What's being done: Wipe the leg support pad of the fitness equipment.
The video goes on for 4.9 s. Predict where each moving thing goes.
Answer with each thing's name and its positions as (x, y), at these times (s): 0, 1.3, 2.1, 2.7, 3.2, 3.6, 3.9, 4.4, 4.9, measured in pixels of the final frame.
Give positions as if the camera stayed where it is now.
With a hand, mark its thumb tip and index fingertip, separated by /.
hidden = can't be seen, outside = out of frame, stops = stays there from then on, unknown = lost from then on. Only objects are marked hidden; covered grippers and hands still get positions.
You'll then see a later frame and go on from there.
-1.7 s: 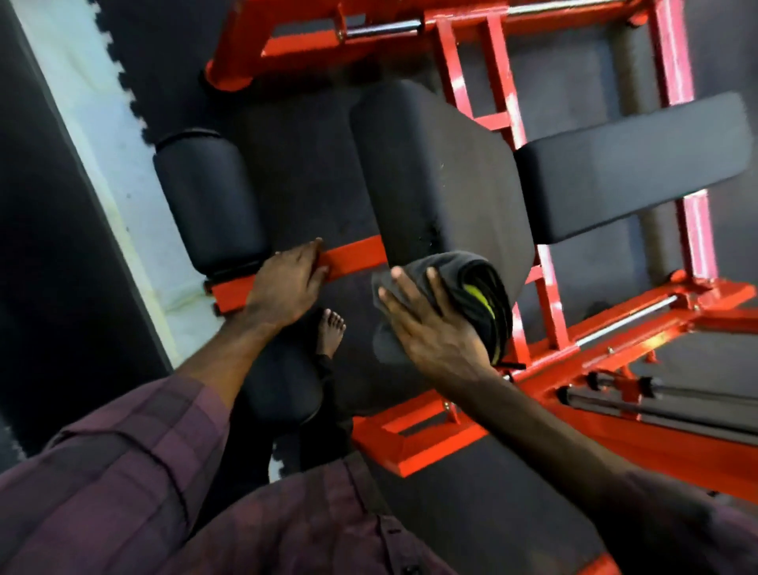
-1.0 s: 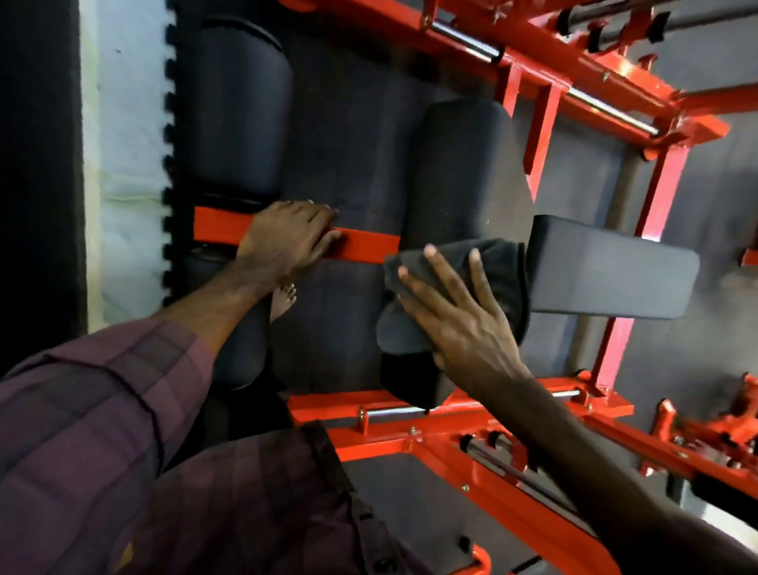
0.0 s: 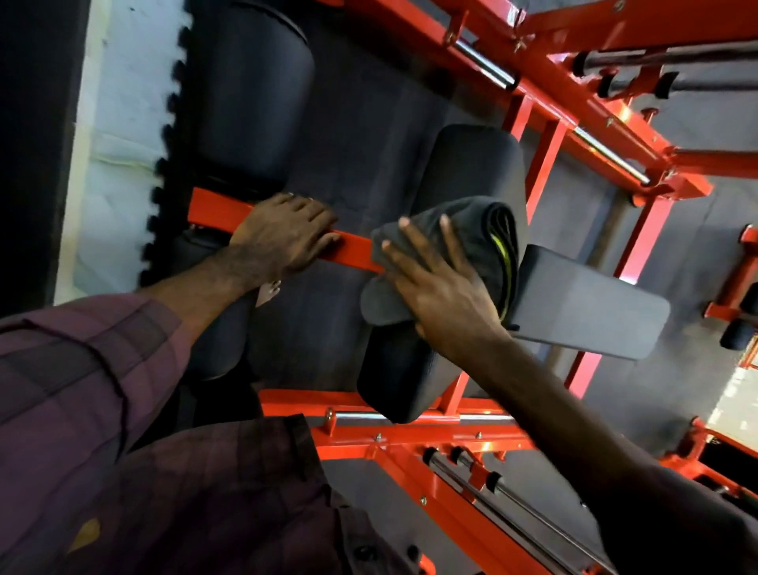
folded gray cleaning cloth: (448, 256) (478, 195) (498, 249) (530, 208) (525, 221) (521, 230) (515, 241) (500, 286) (474, 349)
left hand: (334, 233)/(326, 215) (334, 231)/(328, 214) (466, 126)/(478, 101) (521, 137)/(517, 151) (518, 135)/(512, 149) (525, 148)/(508, 153) (524, 146)/(509, 151) (525, 146)/(516, 152) (532, 169)/(528, 162)
right hand: (432, 303)/(396, 254) (474, 254)/(429, 202) (470, 245)/(521, 200) (514, 185)/(546, 168) (494, 235)/(534, 197) (492, 254)/(523, 205) (492, 251)/(523, 207) (469, 308)/(501, 260) (449, 361)/(479, 315)

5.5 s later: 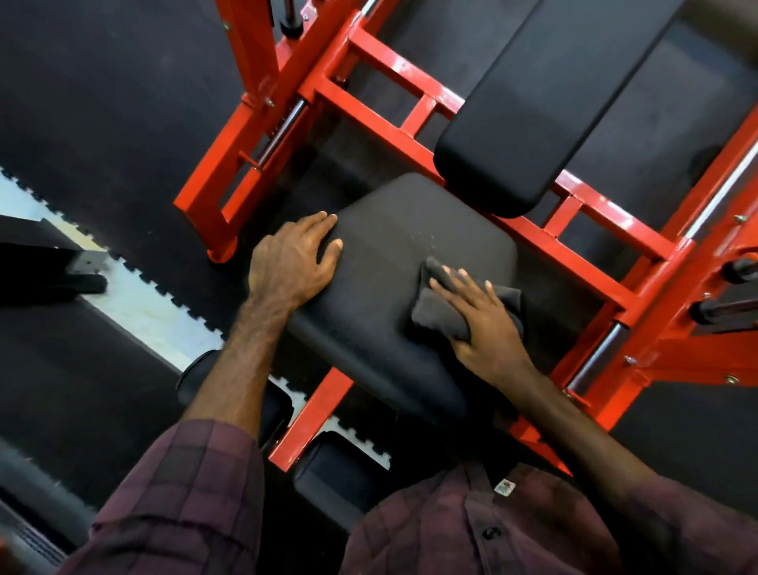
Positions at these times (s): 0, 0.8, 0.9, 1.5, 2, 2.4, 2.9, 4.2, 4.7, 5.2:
folded gray cleaning cloth: (462, 306) (465, 282) (451, 262) (426, 279) (416, 249) (409, 234) (405, 196) (469, 212) (491, 220) (488, 213)
right hand: (453, 329)/(436, 280) (454, 306)/(441, 256) (429, 293)/(415, 244) (428, 306)/(398, 261) (417, 280)/(382, 237) (411, 266)/(376, 224) (397, 223)/(374, 185) (459, 232)/(445, 192) (475, 232)/(465, 199) (471, 223)/(473, 204)

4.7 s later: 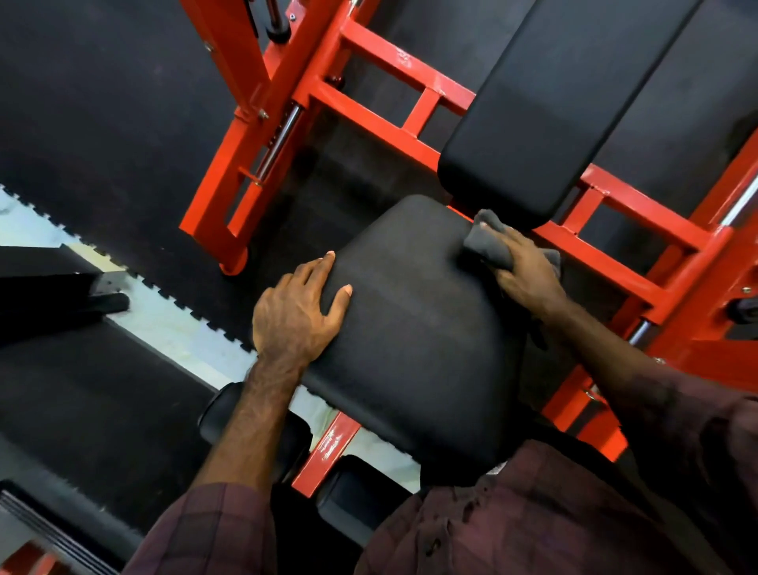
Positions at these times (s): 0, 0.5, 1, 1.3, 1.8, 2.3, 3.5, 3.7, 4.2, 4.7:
folded gray cleaning cloth: (502, 247) (498, 238) (394, 204) (361, 226) (285, 286) (244, 346) (437, 463) (433, 459) (496, 512) (509, 459)
left hand: (344, 287)/(324, 253) (343, 288)/(323, 253) (341, 286)/(320, 253) (338, 286)/(317, 261) (287, 342)/(244, 333) (338, 427)/(319, 414) (346, 494)/(337, 467) (353, 460)/(349, 436) (423, 479)/(428, 451) (450, 451)/(451, 414)
right hand: (485, 261)/(473, 224) (480, 251)/(482, 227) (370, 218)/(380, 207) (340, 244)/(359, 223) (256, 315)/(279, 289) (272, 386)/(260, 363) (479, 525)/(457, 490) (427, 521)/(408, 490) (482, 537)/(457, 506) (500, 454)/(513, 435)

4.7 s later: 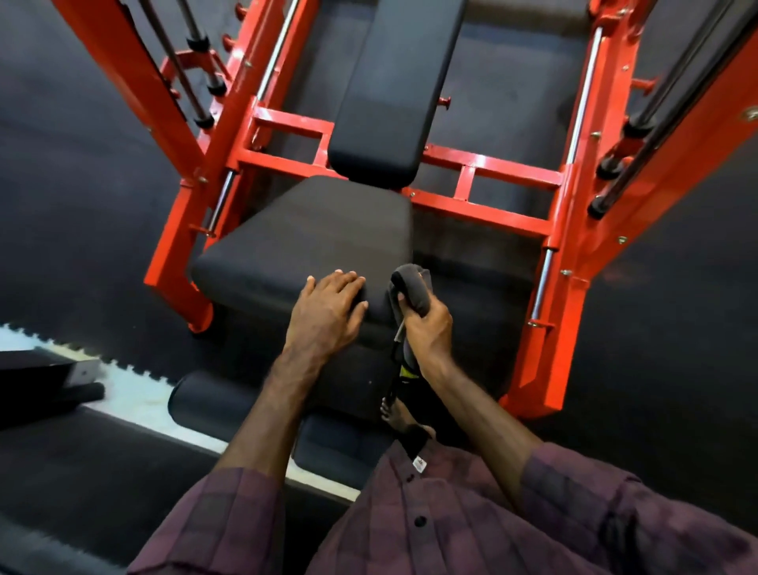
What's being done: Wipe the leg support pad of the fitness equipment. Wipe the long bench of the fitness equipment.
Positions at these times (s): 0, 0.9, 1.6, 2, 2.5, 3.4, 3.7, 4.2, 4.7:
folded gray cleaning cloth: (410, 303) (392, 181) (317, 169) (407, 191) (631, 289) outside outside outside outside
left hand: (360, 306)/(355, 281) (342, 221)/(334, 208) (316, 217)/(309, 206) (322, 219)/(315, 198) (489, 285)/(488, 243) outside outside outside outside
right hand: (398, 297)/(409, 288) (375, 182)/(383, 185) (298, 173)/(297, 160) (393, 205)/(383, 186) (607, 297)/(599, 262) outside outside outside outside

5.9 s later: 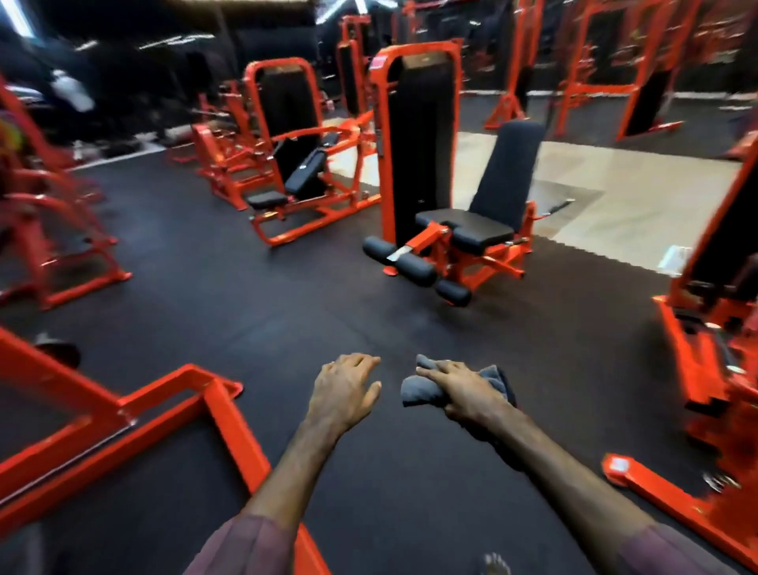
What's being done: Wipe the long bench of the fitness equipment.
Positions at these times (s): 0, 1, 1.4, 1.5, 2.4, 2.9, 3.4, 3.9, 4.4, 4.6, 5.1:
folded gray cleaning cloth: (450, 387) (159, 337) (63, 413) (43, 444) (9, 549) (6, 539) (13, 531) outside outside outside outside
left hand: (371, 387)/(370, 365) (95, 385)/(75, 386) (46, 475)/(16, 489) (45, 503)/(13, 519) outside outside outside outside outside outside outside
right hand: (439, 398)/(414, 364) (160, 344)/(128, 352) (81, 414)/(40, 439) (67, 441)/(25, 467) (34, 527)/(17, 562) (26, 522)/(21, 548) (29, 517)/(23, 545) (20, 528)/(5, 558) outside outside outside

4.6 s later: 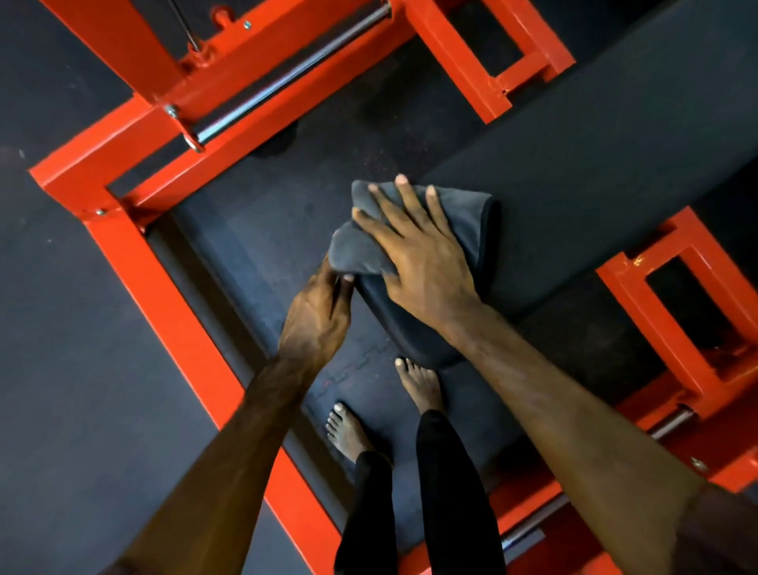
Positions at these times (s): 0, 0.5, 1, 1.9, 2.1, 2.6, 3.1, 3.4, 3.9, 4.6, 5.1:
folded gray cleaning cloth: (417, 230) (437, 246) (475, 233) (519, 239) (539, 216) (535, 242) (550, 245) (580, 276) (584, 227) (525, 163) (530, 160)
left hand: (351, 273)/(343, 239) (359, 270)/(338, 232) (369, 246)/(351, 213) (388, 218)/(372, 191) (386, 219)/(371, 191) (388, 218)/(371, 191) (408, 208)/(392, 176) (426, 192)/(407, 160) stops
right hand: (404, 274)/(372, 221) (431, 277)/(391, 229) (475, 262)/(443, 201) (509, 267)/(478, 214) (509, 252)/(512, 180) (505, 277)/(505, 210) (513, 277)/(525, 210) (556, 299)/(549, 238) (561, 256)/(561, 190) (512, 199)/(496, 136) (525, 193)/(493, 135)

